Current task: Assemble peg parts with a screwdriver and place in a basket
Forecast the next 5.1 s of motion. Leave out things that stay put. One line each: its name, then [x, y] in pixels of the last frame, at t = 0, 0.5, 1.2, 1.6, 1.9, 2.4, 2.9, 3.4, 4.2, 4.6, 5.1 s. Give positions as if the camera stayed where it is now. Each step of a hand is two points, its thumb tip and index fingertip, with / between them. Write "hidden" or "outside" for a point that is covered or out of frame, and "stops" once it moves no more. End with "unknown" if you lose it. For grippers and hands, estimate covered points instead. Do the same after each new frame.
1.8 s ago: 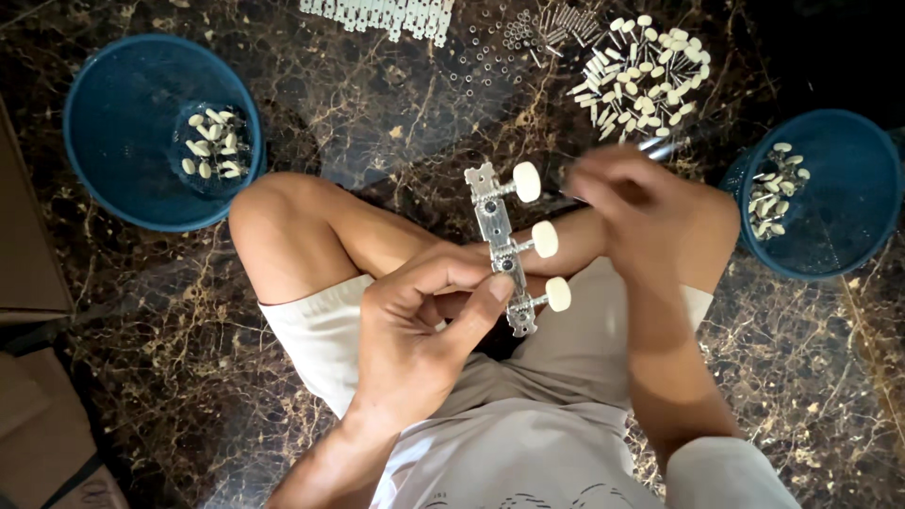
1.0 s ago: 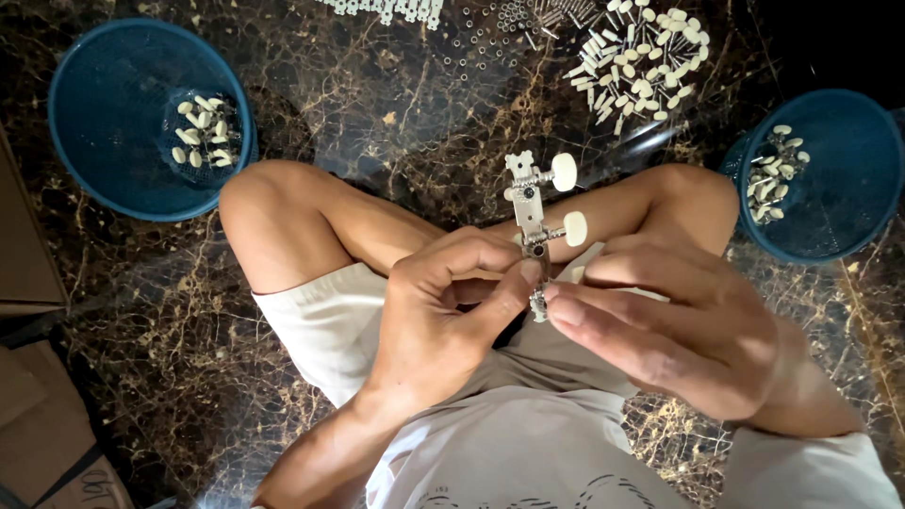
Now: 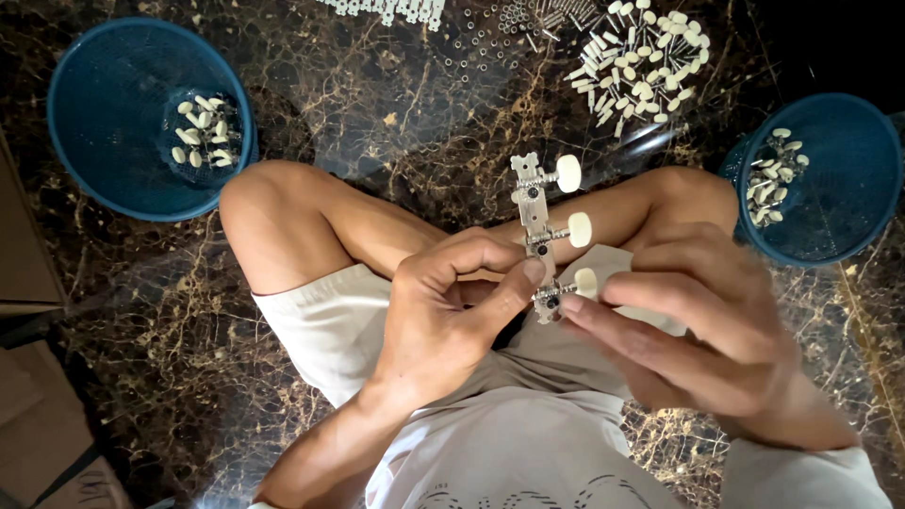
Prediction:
three-peg guitar tuner assembly: [539, 238] [540, 240] [520, 231] [523, 239] [534, 245] [533, 247] [540, 242] stops
black-handled screwdriver: hidden hidden hidden [774, 213] [743, 404] [736, 402] [711, 389] [680, 373] [671, 388] stops
small dark screw: [553, 301] [552, 305] [534, 296] [535, 309] [546, 314] [545, 316] [547, 309] stops
left hand: [539, 270]/[540, 281] [541, 270]/[538, 288] [521, 265]/[523, 276] [520, 272]/[522, 287] [533, 275]/[531, 293] [533, 275]/[530, 299] [538, 271]/[535, 292] [541, 270]/[537, 290] stops
right hand: [561, 310]/[576, 293] [570, 329]/[584, 309] [543, 184]/[528, 155] [749, 249]/[787, 171] [723, 445]/[707, 339] [714, 426]/[698, 336] [699, 412]/[676, 327] [782, 443]/[733, 359] outside/[770, 454] outside/[777, 448] outside/[776, 476]

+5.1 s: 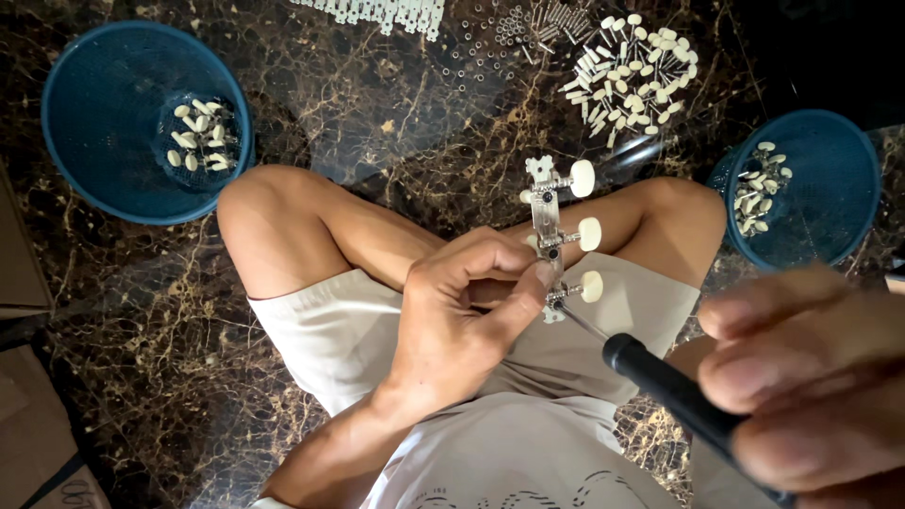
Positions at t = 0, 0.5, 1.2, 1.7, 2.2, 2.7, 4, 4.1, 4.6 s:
black-handled screwdriver: [669, 387] [678, 383] [679, 390] [670, 386] [673, 388] [671, 393] [668, 394] [666, 393] [635, 361]
right hand: outside/[776, 468] [751, 478]/[806, 461] [740, 494]/[795, 448] outside/[798, 477] outside [737, 506]/[796, 456] [777, 502]/[794, 493] outside/[803, 505] outside

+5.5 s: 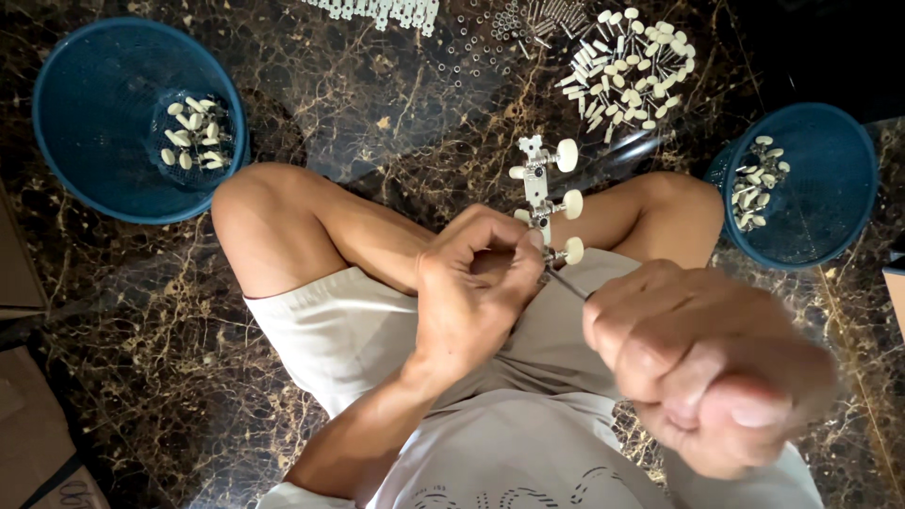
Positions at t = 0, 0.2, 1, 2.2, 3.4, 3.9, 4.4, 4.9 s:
three-peg guitar tuner assembly: [542, 206] [554, 224] [559, 205] [581, 212] [590, 311] [572, 301] [536, 307] [515, 320]
black-handled screwdriver: [588, 301] [585, 300] [577, 296] [589, 293] [644, 311] [638, 296] [633, 288] [604, 308]
left hand: [533, 236]/[528, 258] [544, 249]/[533, 269] [553, 238]/[546, 252] [542, 238]/[550, 248] [536, 308]/[551, 306] [496, 281]/[528, 301] [519, 276]/[528, 271] [508, 257]/[535, 279]
right hand: [681, 369]/[683, 414] [723, 401]/[688, 412] [639, 438]/[699, 398] [727, 335]/[720, 373] [884, 354]/[846, 364] [879, 266]/[808, 347] [881, 336]/[764, 389] [804, 501]/[757, 436]

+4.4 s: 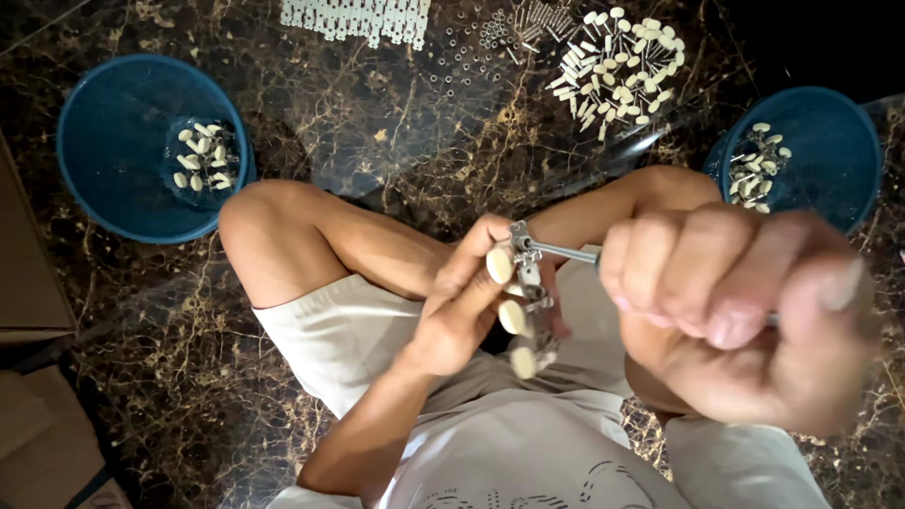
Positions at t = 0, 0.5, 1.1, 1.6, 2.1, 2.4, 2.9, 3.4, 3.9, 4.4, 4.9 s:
three-peg guitar tuner assembly: [526, 294] [505, 308] [509, 302] [511, 311] [515, 327] [516, 327] [526, 340] [523, 334] [523, 330] [522, 317] [473, 263]
black-handled screwdriver: [597, 259] [574, 282] [593, 286] [596, 312] [620, 334] [621, 337] [624, 352] [637, 346] [641, 343] [610, 332] [574, 304]
left hand: [507, 265]/[518, 261] [493, 246]/[524, 268] [494, 253]/[517, 274] [512, 248]/[535, 274] [521, 268]/[536, 307] [519, 267]/[542, 300] [544, 279]/[553, 317] [531, 276]/[553, 307] [533, 272]/[553, 307] [527, 259]/[555, 289] [426, 215]/[495, 207]
right hand: [822, 283]/[725, 347] [750, 442]/[731, 399] [785, 378]/[761, 383] [811, 493]/[689, 455] [712, 483]/[801, 446] [729, 499]/[795, 458] outside/[782, 477] [738, 503]/[807, 464] [723, 485]/[764, 455] [714, 499]/[764, 493] [521, 304]/[518, 311]

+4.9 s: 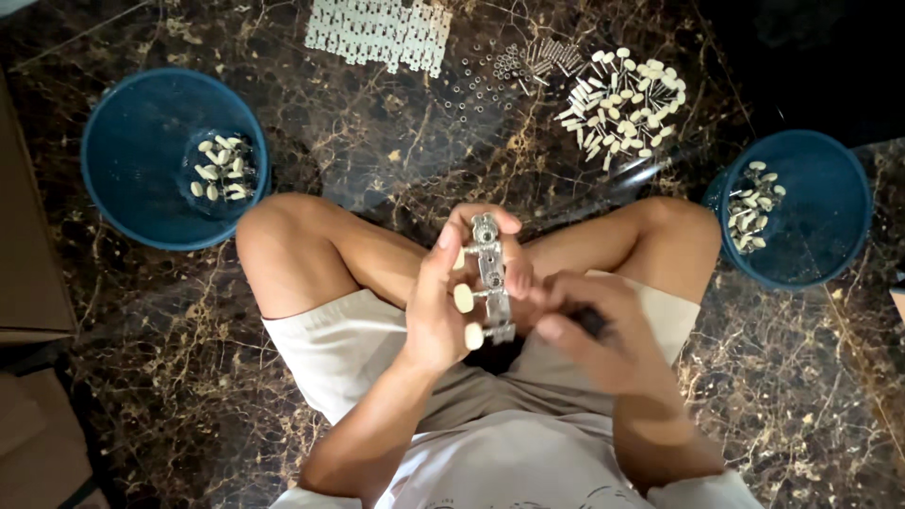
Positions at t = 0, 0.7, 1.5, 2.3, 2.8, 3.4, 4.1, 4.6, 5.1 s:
three-peg guitar tuner assembly: [491, 279] [507, 254] [508, 217] [201, 186] [224, 163] stops
black-handled screwdriver: [588, 321] [580, 315] [578, 282] [651, 247] [573, 216] [512, 192] [524, 253] [550, 335] [554, 346]
left hand: [450, 230]/[515, 225] [467, 215]/[519, 184] [500, 221]/[504, 191] [190, 184]/[185, 175] [281, 96]/[275, 104] [441, 65]/[430, 63] [353, 70]/[343, 69] [405, 110]/[401, 111] [441, 81]/[451, 71]
right hand: [538, 319]/[532, 326] [517, 309]/[524, 307] [503, 275]/[523, 271] [710, 206]/[693, 210] [627, 141]/[624, 130] [491, 206]/[496, 197] [508, 261]/[512, 251] [529, 341]/[540, 338] [534, 353]/[543, 347]

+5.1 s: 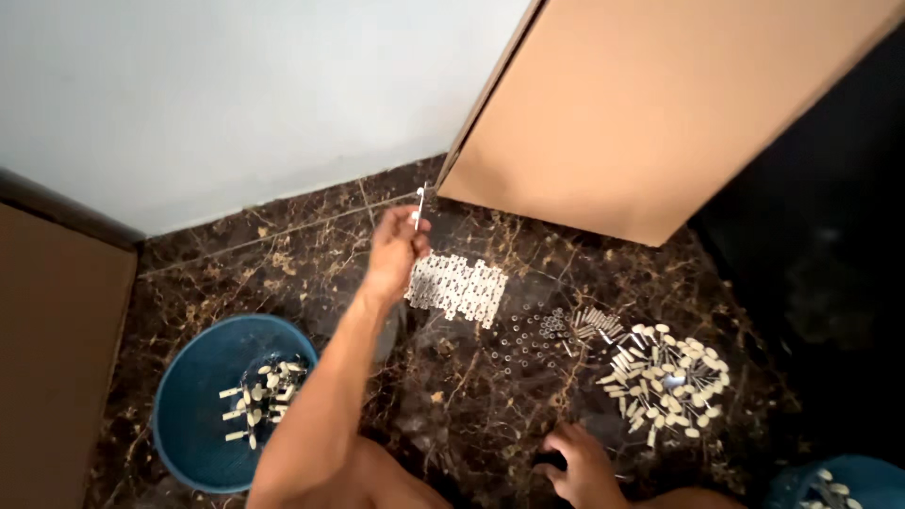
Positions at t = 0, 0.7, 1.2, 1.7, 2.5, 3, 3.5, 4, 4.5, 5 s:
black-handled screwdriver: [552, 460] [532, 332] [531, 319] [530, 306] stops
metal tuner base plate: [420, 209] [467, 272] [478, 281] [474, 278] [474, 278] [483, 270] stops
cream-headed tuning peg: hidden hidden hidden hidden hidden [606, 217] [592, 212] [587, 215] [600, 208] [601, 216]
left hand: [412, 223]/[420, 213] [464, 280]/[471, 272] [482, 297]/[478, 267] [476, 284]/[475, 263] [476, 281]/[478, 268] [485, 276]/[486, 276] [489, 281]/[484, 270] stops
right hand: [536, 465]/[544, 457] [520, 337]/[521, 323] [514, 267]/[516, 262] [549, 219]/[551, 213] [547, 221]/[550, 215] [605, 216]/[602, 210] [585, 215]/[589, 210] [586, 218]/[586, 213] [594, 208]/[600, 204] [606, 199]/[601, 200]

